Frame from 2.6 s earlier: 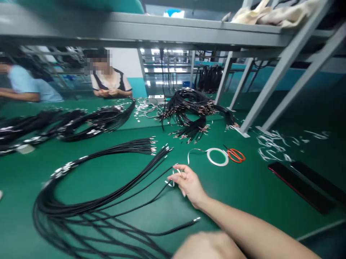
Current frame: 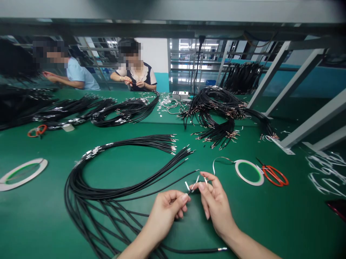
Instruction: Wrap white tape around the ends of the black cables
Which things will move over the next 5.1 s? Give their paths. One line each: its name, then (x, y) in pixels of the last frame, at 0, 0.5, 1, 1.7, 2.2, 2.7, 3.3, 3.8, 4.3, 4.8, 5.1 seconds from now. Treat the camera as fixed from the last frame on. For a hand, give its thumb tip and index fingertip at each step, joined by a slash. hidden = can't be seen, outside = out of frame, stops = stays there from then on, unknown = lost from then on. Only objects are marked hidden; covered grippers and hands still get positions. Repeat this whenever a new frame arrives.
black cable: (188, 194) (188, 199) (189, 204) (188, 201) stops
strip of white tape: (197, 181) (197, 185) (196, 190) (196, 186) (197, 184) (194, 186) stops
left hand: (190, 194)/(189, 203) (192, 207)/(194, 215) (196, 205)/(190, 204) (191, 196)/(186, 201) (189, 196)/(186, 195) (188, 194)/(185, 195) (192, 199)/(188, 207) stops

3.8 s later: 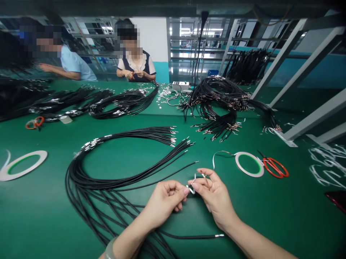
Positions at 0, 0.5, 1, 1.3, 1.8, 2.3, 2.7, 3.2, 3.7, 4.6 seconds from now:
black cable: (187, 189) (187, 189) (186, 189) (186, 189) (185, 189) (185, 196) (189, 197) (191, 198) stops
strip of white tape: (195, 178) (194, 177) (194, 177) (194, 177) (197, 174) (197, 184) (196, 183) (199, 187) (196, 183) (196, 186)
left hand: (192, 190)/(188, 199) (192, 189)/(187, 198) (191, 189)/(186, 198) (192, 190)/(188, 198) (192, 191)/(193, 188) (194, 195)/(196, 195) (194, 196)/(195, 198) (195, 198)/(196, 199) stops
right hand: (195, 183)/(200, 171) (195, 180)/(198, 169) (194, 182)/(198, 169) (194, 180)/(198, 169) (198, 181)/(201, 168) (201, 190)/(197, 174) (201, 194)/(191, 182) (203, 194)/(194, 179) (202, 198)/(191, 185) (203, 197)/(193, 184)

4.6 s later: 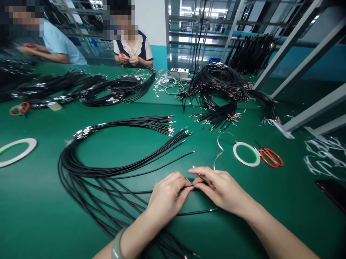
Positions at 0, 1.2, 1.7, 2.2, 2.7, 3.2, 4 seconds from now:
black cable: (186, 187) (191, 193) (186, 182) (180, 170) (183, 173) stops
strip of white tape: (192, 175) (196, 182) (196, 177) (195, 165) (199, 163) (200, 167) (201, 169)
left hand: (191, 187)/(192, 188) (193, 195)/(198, 195) (192, 183)/(196, 179) (183, 171)/(184, 166) (188, 174)/(188, 169) (186, 170)/(187, 170) (187, 172)/(185, 168)
right hand: (198, 185)/(190, 173) (199, 188)/(197, 172) (199, 182)/(195, 168) (193, 170)/(198, 159) (192, 169)/(198, 157) (191, 171)/(198, 163) (191, 171)/(200, 164)

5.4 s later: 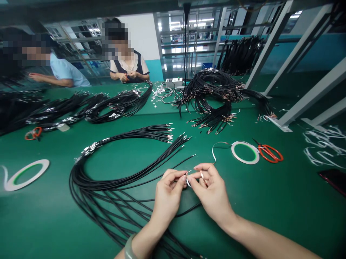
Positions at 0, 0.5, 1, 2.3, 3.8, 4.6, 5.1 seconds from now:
strip of white tape: (192, 180) (190, 182) (189, 184) (190, 184) (190, 184) (193, 176) (192, 171)
left hand: (187, 177)/(189, 174) (187, 176)/(188, 173) (186, 175)/(187, 177) (187, 177)/(187, 179) (188, 178)/(187, 183) stops
right hand: (190, 177)/(196, 171) (190, 175)/(196, 170) (189, 177)/(194, 172) (190, 175)/(195, 170) (189, 176)/(195, 168) (188, 176)/(193, 164) (188, 174)/(193, 163)

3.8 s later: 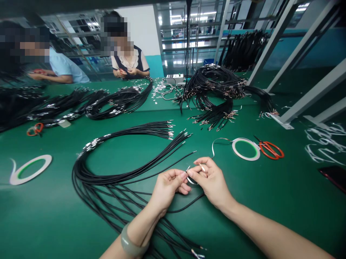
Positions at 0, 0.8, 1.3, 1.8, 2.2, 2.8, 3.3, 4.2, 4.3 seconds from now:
black cable: (184, 174) (183, 174) (183, 173) (181, 175) (180, 175) (183, 177) (194, 249) hidden hidden
black cable: (173, 165) (173, 165) (173, 165) (173, 165) (173, 165) (173, 165) (173, 165) (195, 162) (194, 162)
strip of white tape: (191, 178) (193, 171) (193, 167) (190, 162) (189, 161) (192, 161) (236, 136) (211, 149) (208, 149)
left hand: (189, 173)/(188, 178) (189, 173)/(188, 179) (188, 172)/(188, 179) (187, 175)/(187, 183) (186, 175)/(185, 181) (188, 174)/(190, 182) outside/(220, 249) (191, 162)/(193, 169) (191, 162)/(193, 171)
right hand: (190, 171)/(196, 164) (189, 171)/(194, 160) (189, 169)/(193, 159) (187, 171)/(191, 156) (188, 169)/(191, 154) (192, 169)/(194, 154) (240, 139)/(242, 130) (214, 152)/(215, 144) (213, 153)/(214, 144)

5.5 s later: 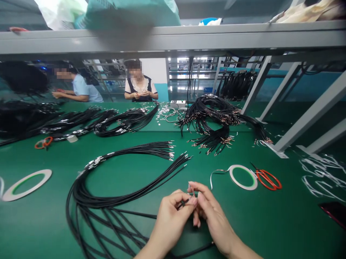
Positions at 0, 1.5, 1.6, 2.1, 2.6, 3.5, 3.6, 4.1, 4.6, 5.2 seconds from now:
black cable: (185, 203) (183, 198) (183, 195) (186, 198) (185, 195) (190, 200) (191, 199) (192, 200) (191, 198) (189, 195)
strip of white tape: (193, 192) (193, 188) (195, 199) (192, 202) (194, 205) (197, 209) (197, 209) (197, 210) (198, 205) (203, 217)
left hand: (196, 197)/(201, 215) (191, 196)/(190, 192) (188, 193)/(190, 193) (190, 196)/(194, 200) (190, 199)/(194, 184) (192, 203)/(197, 197) (193, 203)/(198, 198) (193, 203)/(202, 193) (197, 198)/(199, 194) (194, 190)/(194, 191)
right hand: (201, 194)/(190, 184) (200, 189)/(196, 190) (204, 186)/(201, 187) (200, 210)/(192, 200) (202, 193)/(199, 194) (200, 196)/(199, 203) (200, 195)/(199, 203) (200, 195)/(199, 202) (199, 196)/(198, 203) (198, 196)/(193, 196)

